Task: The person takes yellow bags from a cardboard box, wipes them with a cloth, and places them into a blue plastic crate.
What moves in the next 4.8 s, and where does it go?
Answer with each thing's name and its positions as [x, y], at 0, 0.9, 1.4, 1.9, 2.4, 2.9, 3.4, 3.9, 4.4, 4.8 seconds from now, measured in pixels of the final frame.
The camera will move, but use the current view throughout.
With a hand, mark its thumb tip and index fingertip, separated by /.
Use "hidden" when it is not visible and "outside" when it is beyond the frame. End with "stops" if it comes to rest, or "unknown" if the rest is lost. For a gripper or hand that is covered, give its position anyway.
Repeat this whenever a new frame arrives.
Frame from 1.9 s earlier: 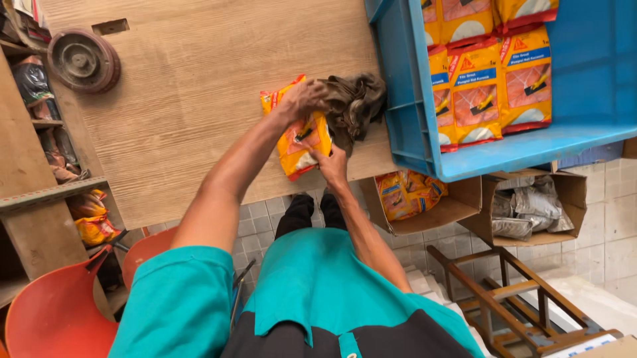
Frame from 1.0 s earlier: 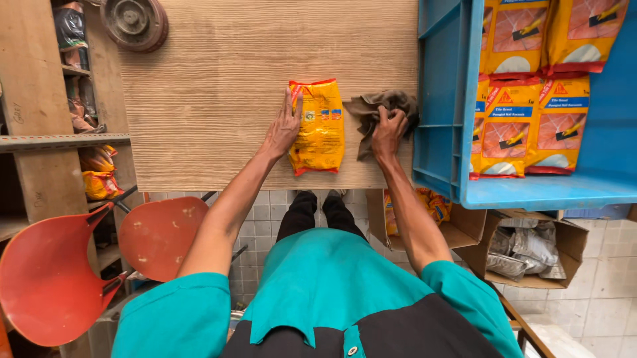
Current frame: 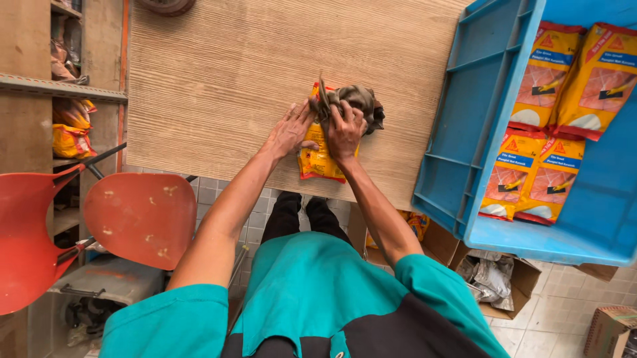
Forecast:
dark brown cloth: [350, 108] [335, 128] [336, 126] [337, 107] [367, 124] [369, 104] [369, 104] [382, 96] [366, 124] [351, 119]
left hand: [319, 151]/[314, 113] [307, 146]/[310, 102] [311, 148]/[311, 103] [312, 147]/[311, 104] [309, 155]/[328, 108] [309, 151]/[332, 108] [310, 151]/[333, 107] [311, 150]/[333, 107] [312, 150]/[333, 107] [316, 124]/[330, 109]
right hand: [331, 117]/[328, 110] [317, 138]/[314, 132] [322, 142]/[317, 137] [320, 128]/[318, 122] [354, 127]/[355, 113] [352, 110]/[354, 97] [352, 105]/[350, 96] [365, 97]/[361, 93] [343, 136]/[343, 130] [330, 138]/[328, 135]

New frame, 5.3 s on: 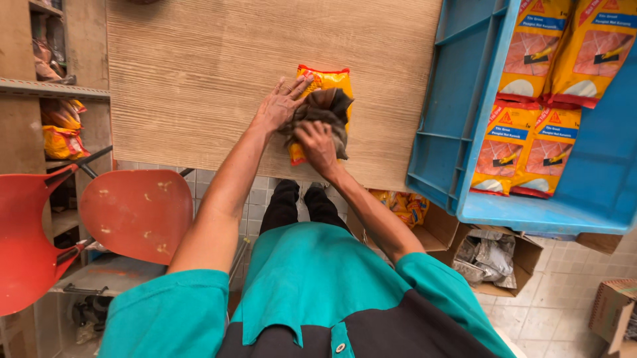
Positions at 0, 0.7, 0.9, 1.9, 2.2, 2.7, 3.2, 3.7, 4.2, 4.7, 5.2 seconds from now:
dark brown cloth: [322, 118] [346, 132] [342, 115] [360, 95] [365, 81] [360, 73] [355, 126] [376, 131] [389, 135] [350, 125] [303, 105]
left hand: [295, 104]/[314, 91] [305, 111]/[321, 91] [306, 110]/[321, 91] [305, 112]/[319, 91] [305, 111]/[320, 91] [304, 110]/[320, 90] [304, 111]/[319, 91] [300, 110]/[316, 92] [311, 151]/[308, 127] [313, 148]/[312, 126] [309, 154]/[308, 137]
right hand: [300, 133]/[298, 133] [329, 150]/[328, 147] [318, 138]/[317, 134] [336, 105]/[337, 90] [339, 89]/[343, 73] [338, 86]/[337, 70] [329, 137]/[329, 122] [358, 144]/[354, 128] [318, 143]/[325, 124] [354, 138]/[352, 123] [297, 111]/[292, 106]

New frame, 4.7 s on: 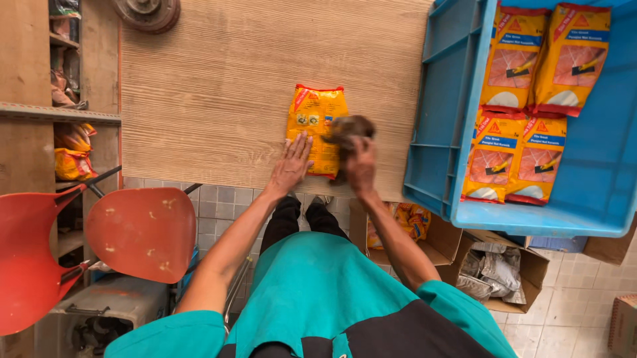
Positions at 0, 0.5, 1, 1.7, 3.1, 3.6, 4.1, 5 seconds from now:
dark brown cloth: [349, 138] [304, 121] [343, 116] [392, 118] stops
left hand: [315, 162]/[313, 140] [311, 167]/[309, 151] [293, 164]/[295, 144] [316, 116]/[337, 105] [304, 110]/[301, 104] [312, 109]/[309, 113] [320, 124]/[307, 132] [310, 130]/[304, 138]
right hand: [354, 151]/[351, 137] [299, 127]/[294, 122] [341, 129]/[341, 122] [321, 148]/[343, 147] [339, 111]/[348, 101] [337, 117]/[343, 113] [326, 131]/[336, 138] [331, 138]/[339, 150]

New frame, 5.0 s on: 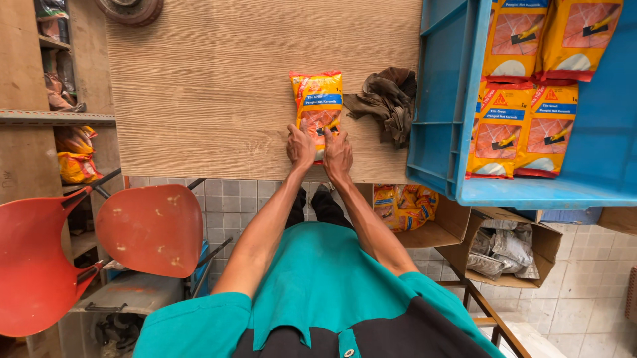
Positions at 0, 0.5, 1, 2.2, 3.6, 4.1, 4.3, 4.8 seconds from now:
left hand: [304, 121]/[299, 130] [312, 91]/[296, 100] [303, 80]/[296, 85] [309, 114]/[291, 98] [303, 132]/[287, 126] [305, 134]/[295, 139] [304, 118]/[295, 123] [300, 102]/[299, 113]
right hand: [326, 128]/[336, 139] [322, 101]/[336, 109] [330, 77]/[339, 93] [325, 115]/[344, 102] [331, 139]/[350, 131] [321, 141]/[336, 140] [324, 130]/[341, 133] [317, 112]/[329, 118]

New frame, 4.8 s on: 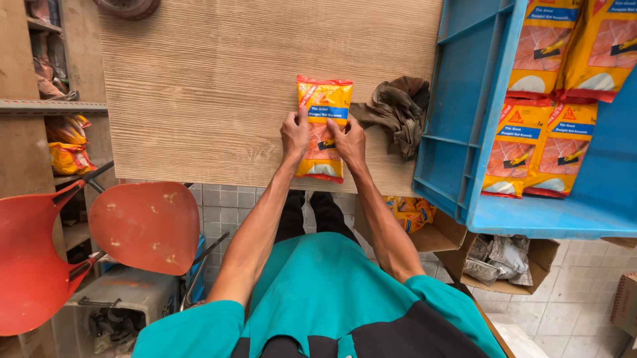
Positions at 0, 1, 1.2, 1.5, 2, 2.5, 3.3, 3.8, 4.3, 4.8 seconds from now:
yellow tile grout bag: [322, 128] [323, 115] stops
left hand: [306, 106]/[303, 116] [301, 76]/[301, 86] [305, 84]/[298, 80] [307, 109]/[298, 94] [322, 122]/[322, 98] [313, 131]/[304, 110] [307, 106]/[298, 108] [309, 71]/[301, 79] [311, 96]/[300, 81] [309, 151]/[310, 130]
right hand: [323, 118]/[335, 125] [340, 80]/[344, 98] [340, 88]/[345, 98] [338, 106]/[349, 104] [322, 124]/[335, 104] [324, 132]/[344, 115] [332, 120]/[346, 124] [329, 88]/[343, 95] [337, 92]/[354, 86] [325, 156]/[343, 140]

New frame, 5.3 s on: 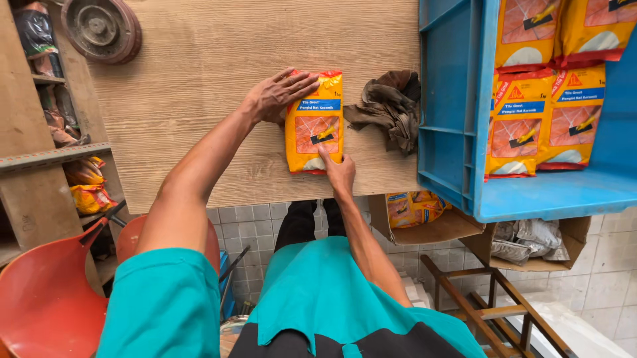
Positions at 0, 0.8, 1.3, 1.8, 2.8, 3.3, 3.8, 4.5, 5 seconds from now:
yellow tile grout bag: [315, 122] [320, 152] [494, 162] [557, 25] outside outside outside hidden hidden
left hand: [281, 123]/[317, 86] [308, 129]/[324, 122] [506, 149]/[539, 151] [579, 3]/[617, 12] [558, 10]/outside [537, 90]/[565, 54] [561, 257]/[583, 252] [421, 212]/[438, 214] [390, 206]/[414, 202]
right hand: [313, 149]/[332, 158] [321, 175]/[330, 158] [497, 223]/[509, 170] [560, 80]/[571, 46] [506, 43]/[551, 17] [536, 97]/[576, 71] [551, 284]/[565, 280] [435, 255]/[442, 253] [406, 222]/[416, 228]

